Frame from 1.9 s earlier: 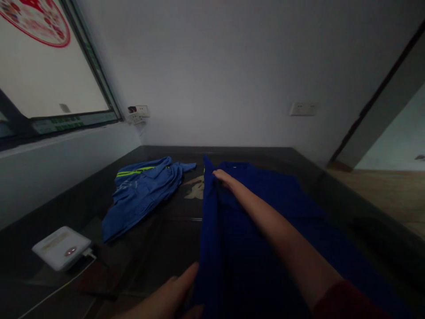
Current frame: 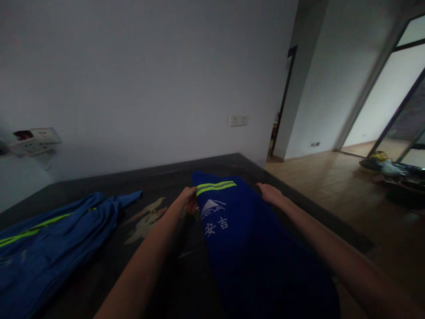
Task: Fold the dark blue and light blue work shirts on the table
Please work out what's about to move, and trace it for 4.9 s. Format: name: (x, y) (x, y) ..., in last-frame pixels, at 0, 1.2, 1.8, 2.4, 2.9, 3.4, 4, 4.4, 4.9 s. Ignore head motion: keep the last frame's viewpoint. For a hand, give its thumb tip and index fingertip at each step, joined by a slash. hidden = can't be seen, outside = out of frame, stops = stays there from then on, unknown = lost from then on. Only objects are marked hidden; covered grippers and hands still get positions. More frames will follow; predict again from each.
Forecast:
dark blue work shirt: (249, 244) (194, 228) (192, 216) (199, 241) (196, 246) (195, 247) (196, 254) stops
right hand: (260, 196)/(254, 185) (204, 196)/(203, 191) (205, 191)/(205, 186) (205, 190)/(204, 185) (221, 243)/(213, 239) (236, 289)/(217, 280) (252, 263)/(242, 256) (268, 313)/(251, 300) (277, 318)/(264, 314)

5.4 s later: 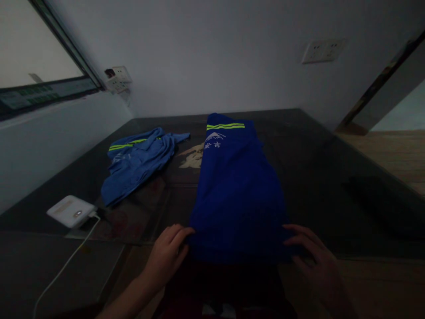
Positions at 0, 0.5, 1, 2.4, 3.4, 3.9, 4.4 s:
left hand: (182, 242)/(194, 233) (182, 245)/(193, 246) (183, 223)/(189, 221) (181, 254)/(183, 257) (181, 254)/(182, 251) (178, 252)/(180, 257) (177, 256)/(190, 244)
right hand: (296, 251)/(286, 246) (297, 251)/(287, 247) (289, 216)/(282, 209) (294, 251)/(282, 241) (293, 251)/(281, 241) (292, 252)/(281, 243) (301, 255)/(290, 247)

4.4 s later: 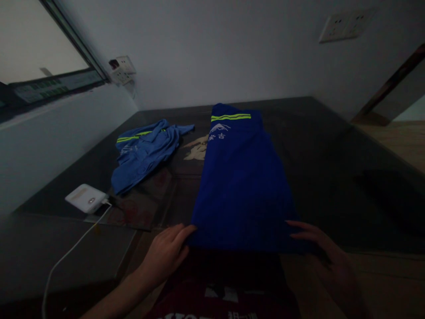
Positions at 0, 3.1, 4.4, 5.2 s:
dark blue work shirt: (240, 177) (240, 183) (241, 182) (242, 188)
left hand: (182, 241)/(194, 231) (295, 180)/(290, 178) (281, 242)/(309, 242) (217, 241)/(246, 235)

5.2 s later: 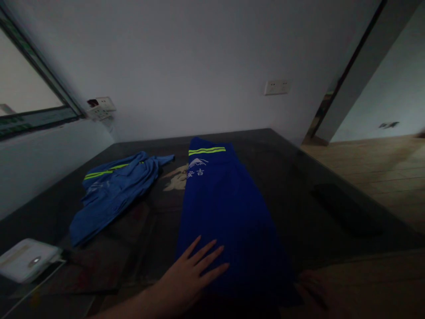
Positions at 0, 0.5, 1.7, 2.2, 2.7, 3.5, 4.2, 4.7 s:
dark blue work shirt: (222, 214) (228, 215) (232, 216) (224, 214) stops
left hand: (200, 285)/(229, 268) (194, 289)/(216, 265) (198, 263)/(211, 241) (204, 242)/(210, 220) (208, 194)/(209, 182) (208, 174)/(205, 165) (209, 166)/(207, 160) (204, 161)/(202, 154)
right hand: (297, 285)/(297, 279) (286, 276)/(285, 278) (294, 288)/(296, 290) (232, 196)/(235, 183) (229, 197)/(234, 183) (222, 177)/(228, 166) (221, 163)/(225, 158) (221, 161)/(222, 155)

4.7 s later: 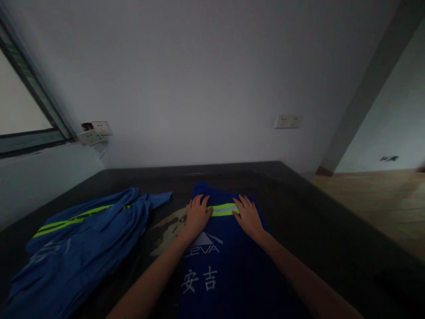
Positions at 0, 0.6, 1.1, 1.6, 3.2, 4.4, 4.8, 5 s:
dark blue work shirt: (227, 264) (227, 264) (227, 264) (224, 266) (222, 267) (230, 274) stops
left hand: (211, 207)/(208, 196) (207, 197)/(204, 189) (194, 191)/(191, 189) (203, 186)/(200, 182) (196, 184)/(193, 178) unknown
right hand: (233, 209)/(234, 199) (206, 194)/(205, 189) (209, 187)/(210, 183) (210, 191)/(210, 186) (219, 180)/(217, 178) (235, 207)/(240, 197) stops

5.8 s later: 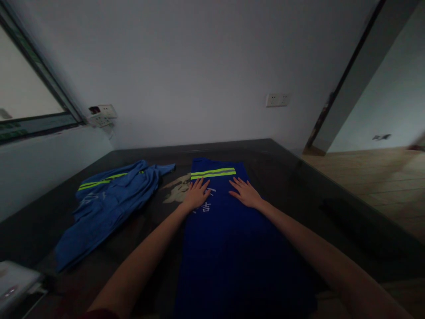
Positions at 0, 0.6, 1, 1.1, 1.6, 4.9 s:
left hand: (211, 189)/(209, 180) (211, 206)/(214, 196) unknown
right hand: (229, 193)/(230, 181) (233, 204)/(230, 191) (239, 220)/(234, 202) stops

